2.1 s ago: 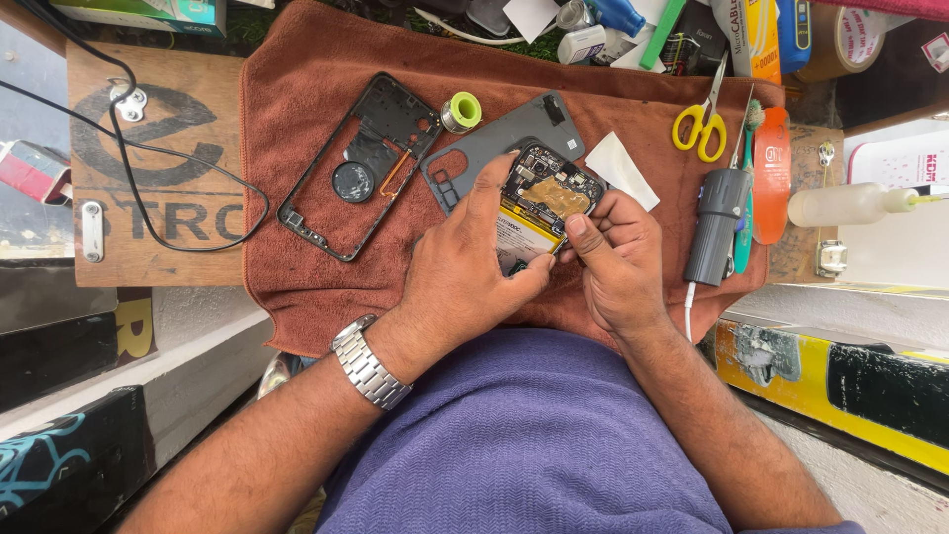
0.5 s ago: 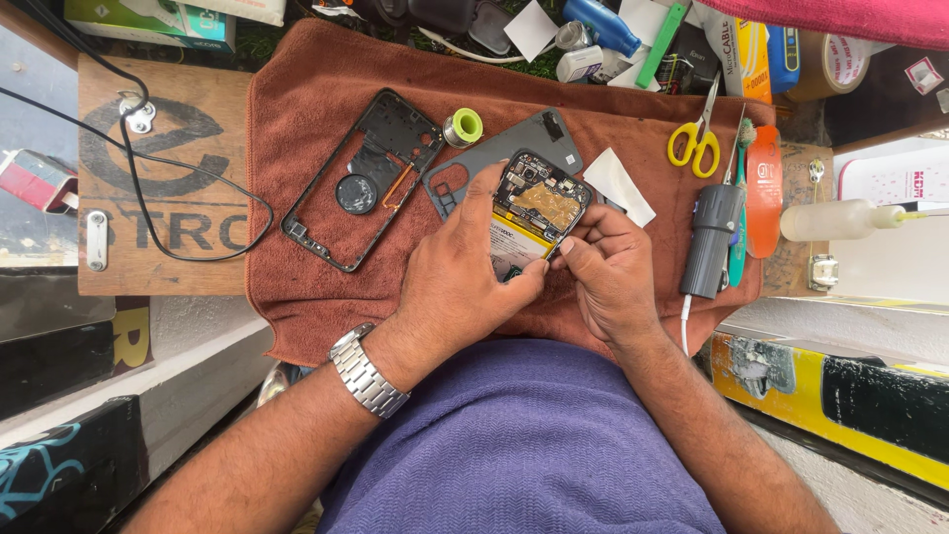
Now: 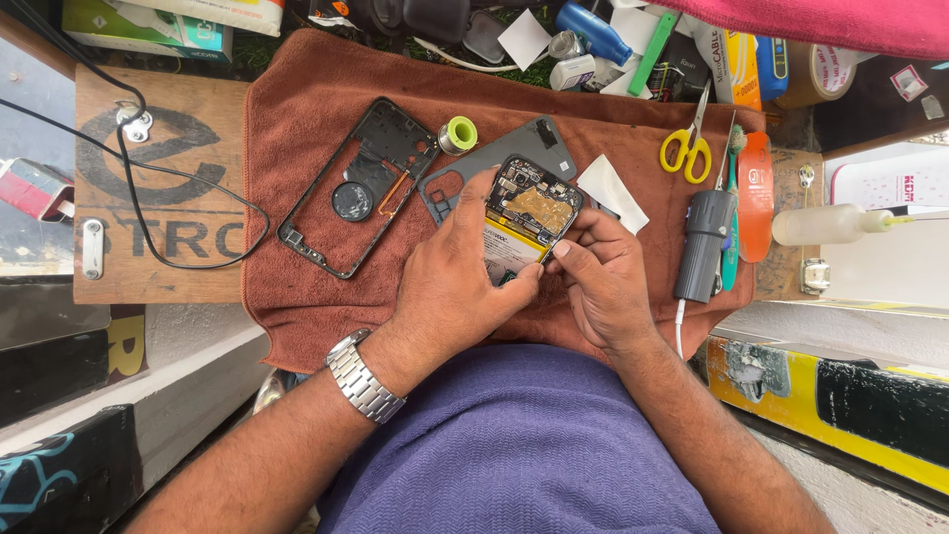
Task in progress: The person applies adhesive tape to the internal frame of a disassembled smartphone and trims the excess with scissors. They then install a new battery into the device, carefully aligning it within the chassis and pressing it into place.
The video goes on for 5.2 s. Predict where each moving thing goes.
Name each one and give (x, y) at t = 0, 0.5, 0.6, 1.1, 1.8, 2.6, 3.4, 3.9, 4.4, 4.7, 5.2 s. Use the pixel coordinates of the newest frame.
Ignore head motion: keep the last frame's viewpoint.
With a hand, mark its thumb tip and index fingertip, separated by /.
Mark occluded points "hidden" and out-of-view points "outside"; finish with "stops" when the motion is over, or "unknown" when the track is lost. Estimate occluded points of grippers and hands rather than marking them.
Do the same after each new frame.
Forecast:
opened smartphone with yellow-edged battery: (517, 231) (524, 237) (528, 236) (519, 231) (535, 236) (526, 246) (498, 226) (541, 246) (559, 250) (565, 252) (582, 254)
black phone midframe: (359, 188) (359, 188) (359, 188) (359, 188) (359, 188) (359, 188) (359, 188) (359, 188) (372, 161) (374, 166) (471, 215)
left hand: (533, 272)/(491, 167) (536, 278)/(499, 174) (537, 279)/(501, 175) (532, 271)/(493, 166) (539, 280)/(511, 177) (502, 217)/(501, 181) (484, 225)/(483, 174) (508, 225)/(485, 210) (423, 199)/(386, 120) (410, 195)/(373, 101) (489, 233)/(383, 107)
right hand: (562, 244)/(553, 221) (562, 248)/(562, 231) (561, 250)/(562, 232) (562, 244)/(553, 222) (553, 244)/(551, 208) (574, 237)/(565, 210) (577, 252)/(599, 212) (558, 298)/(568, 230) (581, 294)/(582, 244) (576, 300)/(574, 236) (578, 323)/(585, 236)

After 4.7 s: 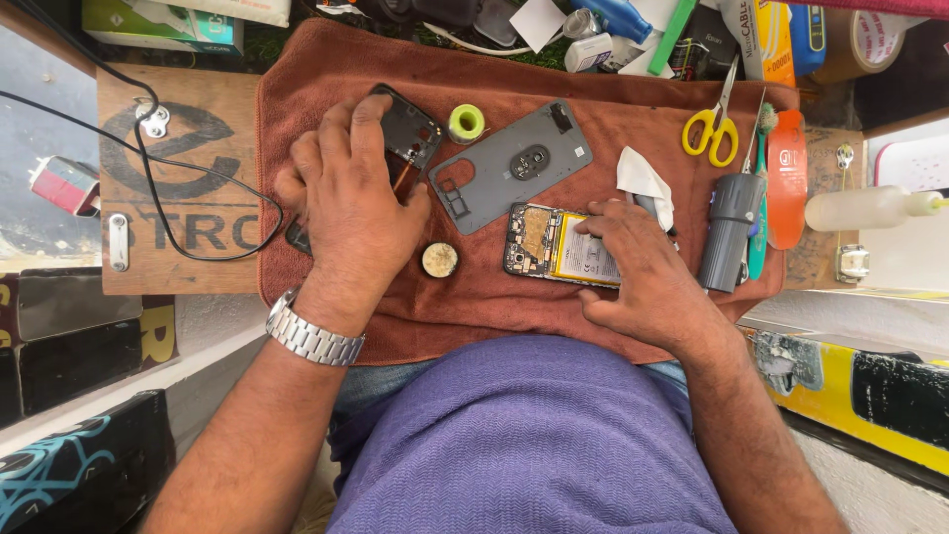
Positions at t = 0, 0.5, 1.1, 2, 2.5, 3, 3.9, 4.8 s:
opened smartphone with yellow-edged battery: (574, 248) (585, 253) (585, 253) (585, 253) (585, 253) (585, 253) (597, 243) (594, 245)
black phone midframe: (378, 160) (470, 212) (569, 237) (565, 254) (569, 242) (569, 246) stops
left hand: (416, 189)/(375, 94) (489, 231)/(380, 102) (520, 238)/(504, 167) (529, 250)/(530, 196) (528, 241)/(519, 207) (526, 247)/(523, 189) (528, 247)/(526, 198) (526, 249)/(525, 202)
right hand: (587, 296)/(585, 230) (585, 322)/(593, 232) (589, 301)/(584, 252) (565, 330)/(552, 245) (586, 292)/(562, 261) (578, 294)/(566, 266) (582, 276)/(565, 269) (575, 285)/(564, 276)

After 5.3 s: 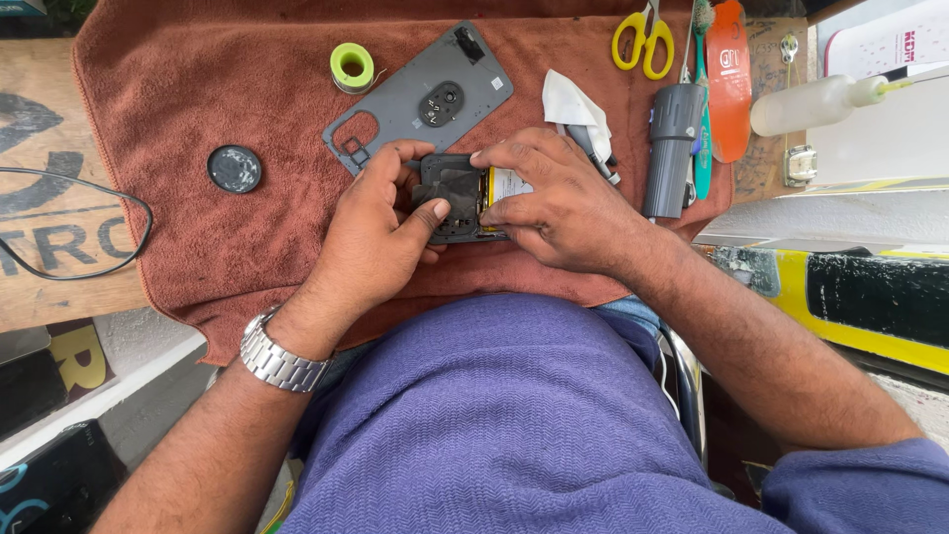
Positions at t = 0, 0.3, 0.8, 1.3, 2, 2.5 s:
right hand: (510, 230)/(490, 224) (510, 230)/(491, 227) (505, 228)/(489, 228) (498, 233)/(491, 227) (519, 227)/(500, 218) (512, 254)/(509, 243)

